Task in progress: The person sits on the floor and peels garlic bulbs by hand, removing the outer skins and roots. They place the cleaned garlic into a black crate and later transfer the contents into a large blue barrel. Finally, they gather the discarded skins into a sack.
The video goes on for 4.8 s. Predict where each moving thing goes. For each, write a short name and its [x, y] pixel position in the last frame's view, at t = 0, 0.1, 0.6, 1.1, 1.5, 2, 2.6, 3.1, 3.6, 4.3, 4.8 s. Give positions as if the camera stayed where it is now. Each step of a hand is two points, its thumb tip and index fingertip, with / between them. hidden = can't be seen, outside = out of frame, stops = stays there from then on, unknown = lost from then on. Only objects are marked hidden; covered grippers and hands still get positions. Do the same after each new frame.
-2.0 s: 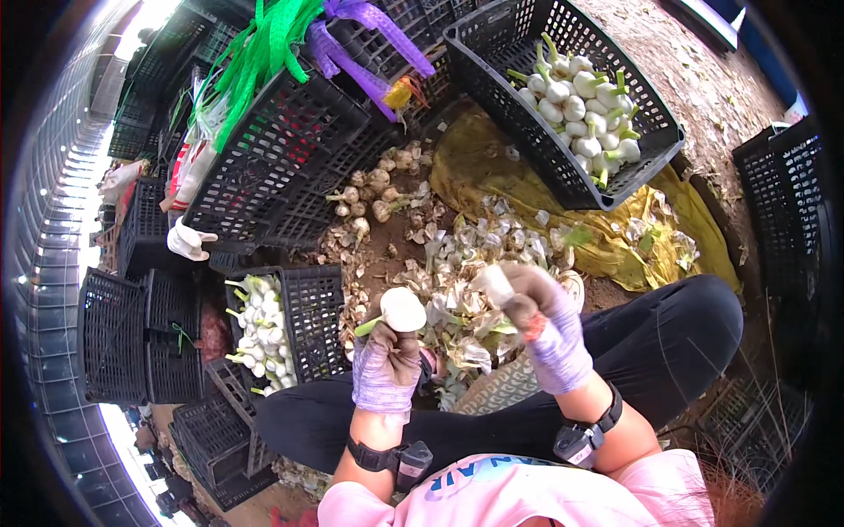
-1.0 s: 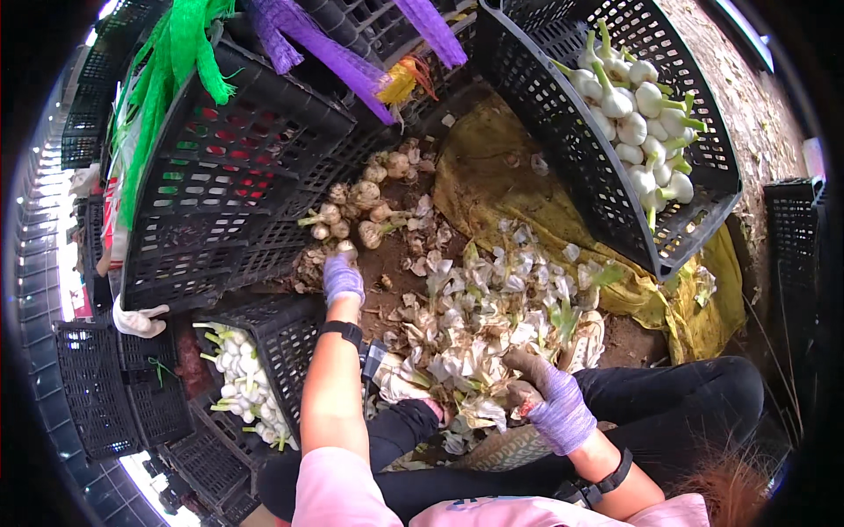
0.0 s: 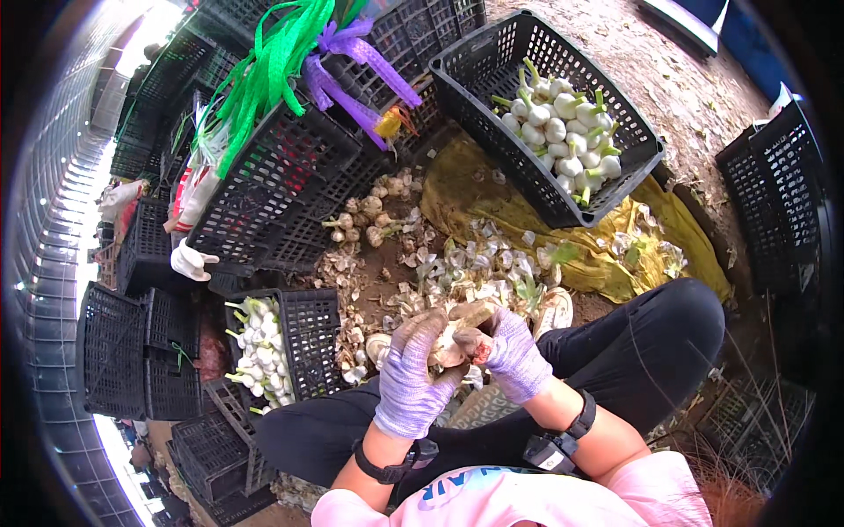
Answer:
garlic bulb: [447, 347] [443, 349] [440, 345] [433, 335] [435, 334] [435, 331] [396, 312] [432, 339] hidden hidden hidden
garlic bulb: [376, 236] [376, 236] [376, 236] [376, 236] [376, 236] [376, 236] [376, 236] [376, 236] [376, 236] [392, 248] [448, 327]
left hand: [462, 363]/[441, 320] [459, 369]/[439, 326] [453, 366]/[430, 328] [411, 332]/[424, 312] [430, 346]/[431, 313] [429, 347]/[421, 323] [366, 329]/[376, 337] [404, 348]/[407, 328] [289, 340]/[280, 324] [403, 263]/[389, 244] [460, 361]/[443, 300]
right hand: [458, 332]/[455, 322] [456, 335]/[451, 324] [462, 351]/[445, 325] [465, 349]/[459, 325] [473, 318]/[464, 322] [507, 303]/[479, 291] [497, 331]/[523, 261] [468, 330]/[470, 314] [468, 334]/[459, 305] [469, 305]/[471, 293] [463, 318]/[464, 323]

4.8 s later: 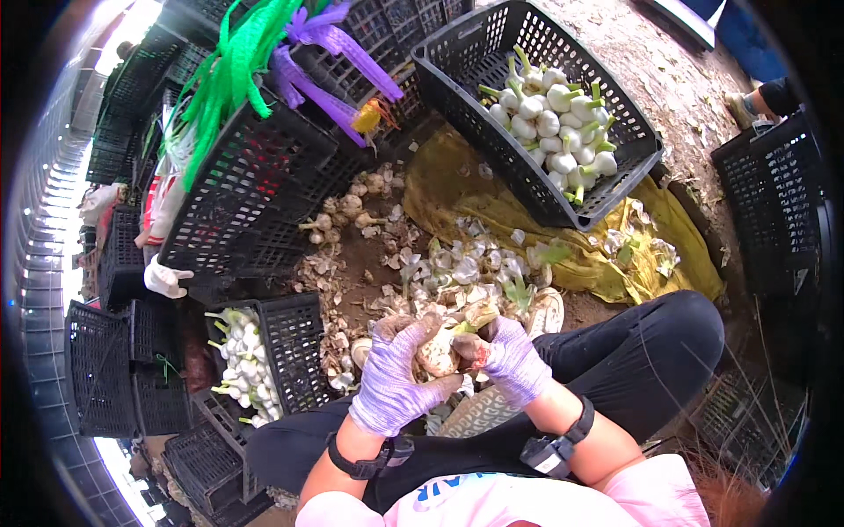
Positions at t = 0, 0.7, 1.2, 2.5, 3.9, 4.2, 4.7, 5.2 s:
garlic bulb: [439, 352] [423, 356] [424, 350] [431, 370] [426, 347] [486, 211] hidden hidden
left hand: [452, 383]/[433, 322] [404, 363]/[411, 324] [387, 351]/[403, 317] [451, 397]/[443, 375] [397, 361]/[384, 353] [467, 237]/[453, 198] [342, 247]/[331, 248] [341, 217]/[340, 224]
right hand: [455, 341]/[455, 341] [454, 370]/[445, 350] [448, 378]/[436, 342] [458, 358]/[460, 344] [456, 360]/[453, 347] [498, 299]/[497, 294] [477, 317]/[480, 313] [465, 309]/[473, 303]

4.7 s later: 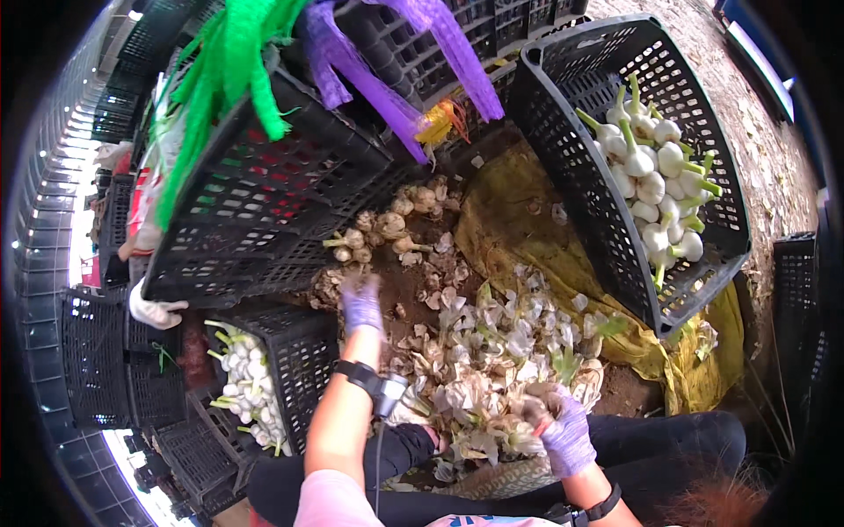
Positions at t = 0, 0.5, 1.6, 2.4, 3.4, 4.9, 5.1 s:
garlic bulb: [361, 254] [382, 245] [492, 513] [498, 481] outside hidden hidden
garlic bulb: [404, 244] [404, 244] [404, 244] [404, 244] [404, 244] [415, 302] [456, 384]
left hand: [377, 275]/[361, 269] [379, 233]/[375, 238] [499, 519]/[483, 457] [482, 493]/[487, 439] outside/[453, 510] [436, 324]/[401, 284] [486, 422]/[435, 357]
right hand: [530, 410]/[530, 398] [521, 406]/[526, 388] [529, 515]/[510, 492] [522, 478]/[526, 455] [549, 493]/[572, 433] [522, 419]/[516, 399] [524, 438]/[516, 394]

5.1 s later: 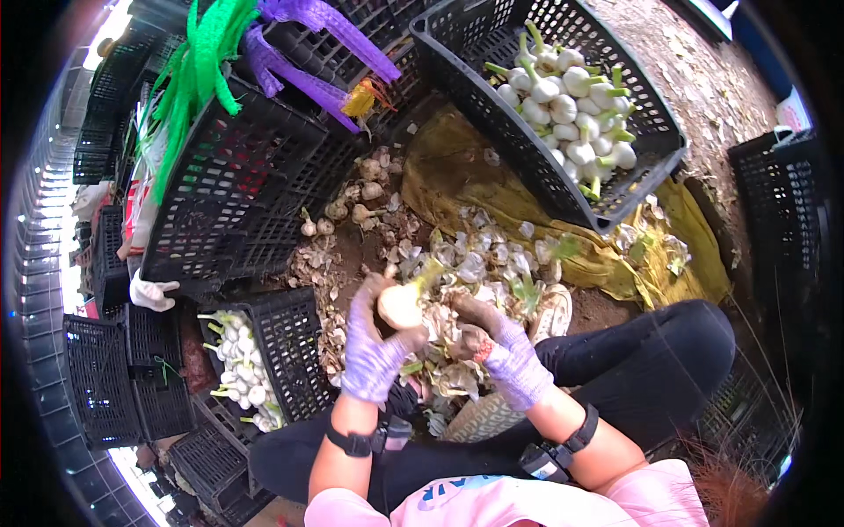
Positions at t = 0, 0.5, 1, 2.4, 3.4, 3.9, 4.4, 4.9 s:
garlic bulb: [400, 306] [433, 379] [432, 375] [422, 354] [437, 270] [640, 143] stops
garlic bulb: [361, 213] [361, 213] [361, 213] [361, 213] [361, 213] [361, 213] [394, 227] [443, 369]
left hand: [431, 333]/[375, 282] [463, 427]/[418, 381] [425, 417]/[434, 363] [398, 411]/[392, 381] [428, 337]/[410, 290] [368, 233]/[348, 224] [377, 237]/[365, 211] [464, 393]/[422, 347]
right hand: [466, 339]/[459, 307] [468, 408]/[459, 384] [495, 391]/[465, 373] [499, 413]/[497, 352] [484, 330]/[475, 313] [471, 324]/[479, 301] [477, 312]/[486, 275] [481, 380]/[473, 341]

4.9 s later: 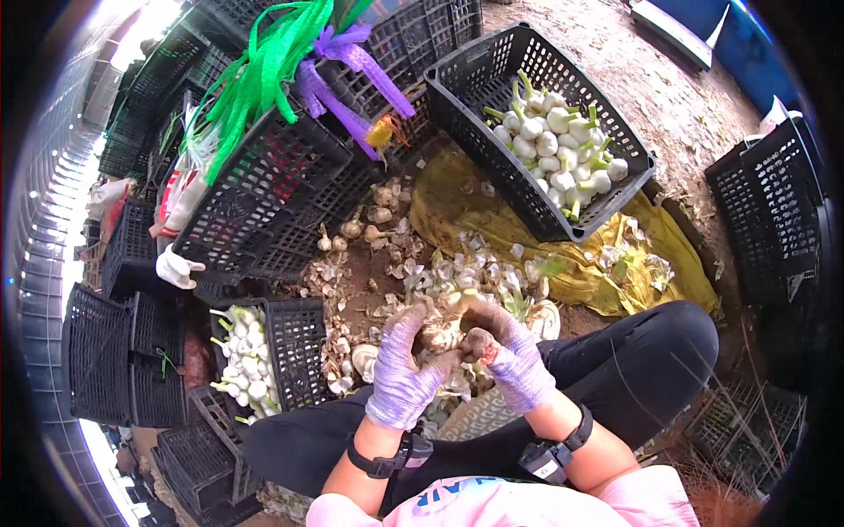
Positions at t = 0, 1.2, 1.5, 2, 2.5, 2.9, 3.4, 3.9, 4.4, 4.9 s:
garlic bulb: [440, 333] [438, 359] [436, 368] [435, 365] [428, 344] [424, 354] [431, 359] [456, 381] [310, 353] hidden
left hand: [458, 360]/[424, 310] [458, 390]/[430, 331] [440, 384]/[431, 335] [407, 359]/[426, 338] [415, 355]/[409, 327] [405, 377]/[389, 353] [432, 379]/[426, 372] [441, 411]/[419, 411] [310, 368]/[295, 364] [301, 293]/[295, 275]
right hand: [472, 336]/[466, 314] [464, 356]/[455, 345] [458, 365]/[455, 355] [482, 355]/[462, 350] [492, 333]/[458, 343] [461, 360]/[475, 301] [462, 368]/[468, 335] [511, 336]/[504, 324] [497, 342]/[493, 330] [469, 339]/[455, 323]

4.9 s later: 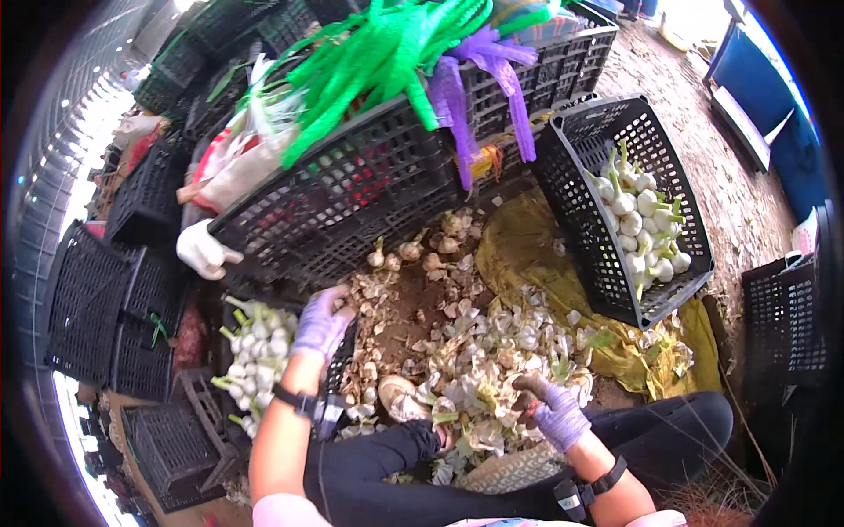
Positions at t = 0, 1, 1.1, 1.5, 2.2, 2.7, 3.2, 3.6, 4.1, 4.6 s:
garlic bulb: [410, 250] [517, 367] [535, 386] [504, 474] [508, 465] [512, 443] [511, 445] [457, 416] [490, 442] [492, 411]
left hand: [348, 313]/[344, 291] [551, 388]/[547, 361] [601, 445]/[608, 382] [524, 502]/[521, 470] [526, 495]/[503, 446] [500, 460]/[494, 419] [496, 460]/[503, 457] [441, 455]/[447, 409] [470, 462]/[488, 428] [481, 429]/[475, 401]
right hand: [531, 405]/[518, 387] [550, 386]/[555, 358] [575, 416]/[583, 366] [537, 490]/[532, 456] [534, 473]/[524, 456] [541, 456]/[536, 435] [586, 440]/[575, 432] [558, 464]/[592, 417] [597, 438]/[596, 402] [581, 397]/[582, 394]

